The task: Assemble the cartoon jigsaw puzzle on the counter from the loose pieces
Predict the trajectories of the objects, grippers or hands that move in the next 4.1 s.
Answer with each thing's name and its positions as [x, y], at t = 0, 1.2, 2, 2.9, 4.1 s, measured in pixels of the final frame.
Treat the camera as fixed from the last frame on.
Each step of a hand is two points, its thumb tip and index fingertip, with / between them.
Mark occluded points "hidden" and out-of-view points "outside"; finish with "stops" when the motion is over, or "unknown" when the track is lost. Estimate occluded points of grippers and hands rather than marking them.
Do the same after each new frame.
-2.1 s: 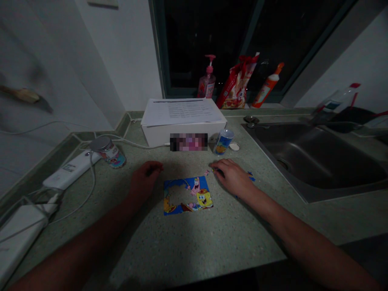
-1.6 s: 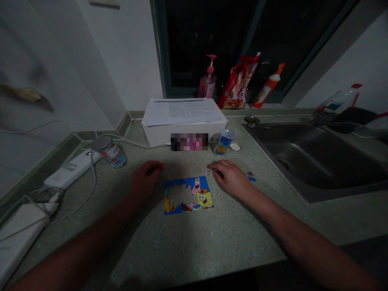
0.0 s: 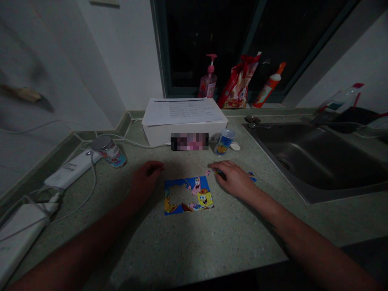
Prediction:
left hand: [161, 169]/[162, 167] [161, 169]/[162, 167] [161, 169]/[162, 167] [160, 169]/[162, 167] [179, 187]/[183, 186]
right hand: [218, 174]/[208, 168] [219, 175]/[209, 168] [219, 174]/[210, 166] [219, 175]/[208, 167] [209, 181]/[200, 176]

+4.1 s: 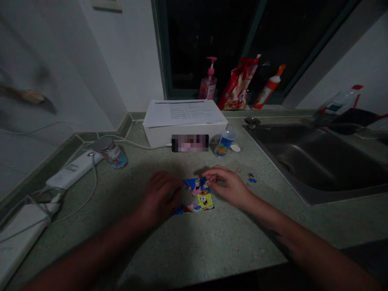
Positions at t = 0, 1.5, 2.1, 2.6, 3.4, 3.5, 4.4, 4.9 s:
left hand: [179, 188]/[183, 187] [192, 204]/[198, 202] [193, 204]/[199, 202] [192, 202]/[196, 200] [193, 203]/[197, 204] stops
right hand: [209, 182]/[200, 177] [197, 199]/[192, 189] [197, 199]/[193, 188] [202, 190]/[196, 184] [204, 198]/[203, 199] [204, 198]/[203, 200] [202, 203]/[200, 206] [202, 202]/[200, 203]

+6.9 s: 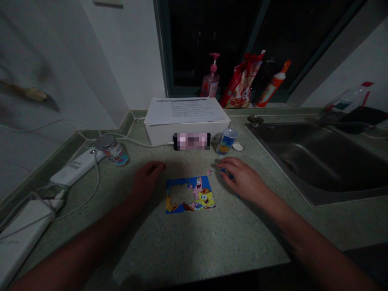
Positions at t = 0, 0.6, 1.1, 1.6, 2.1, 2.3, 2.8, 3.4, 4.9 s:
right hand: [222, 173]/[214, 168] [227, 174]/[221, 169] [229, 173]/[221, 169] [247, 165]/[238, 162] [224, 171]/[216, 167] [214, 175]/[206, 171] [218, 174]/[211, 174] [221, 173]/[215, 174] [251, 181]/[248, 181]

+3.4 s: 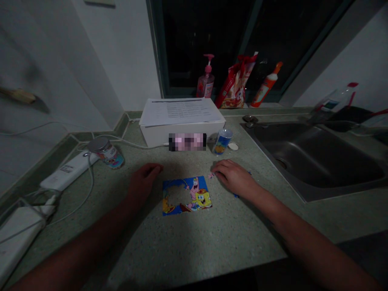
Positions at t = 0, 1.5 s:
right hand: [217, 173]/[212, 174] [247, 180]/[244, 180]

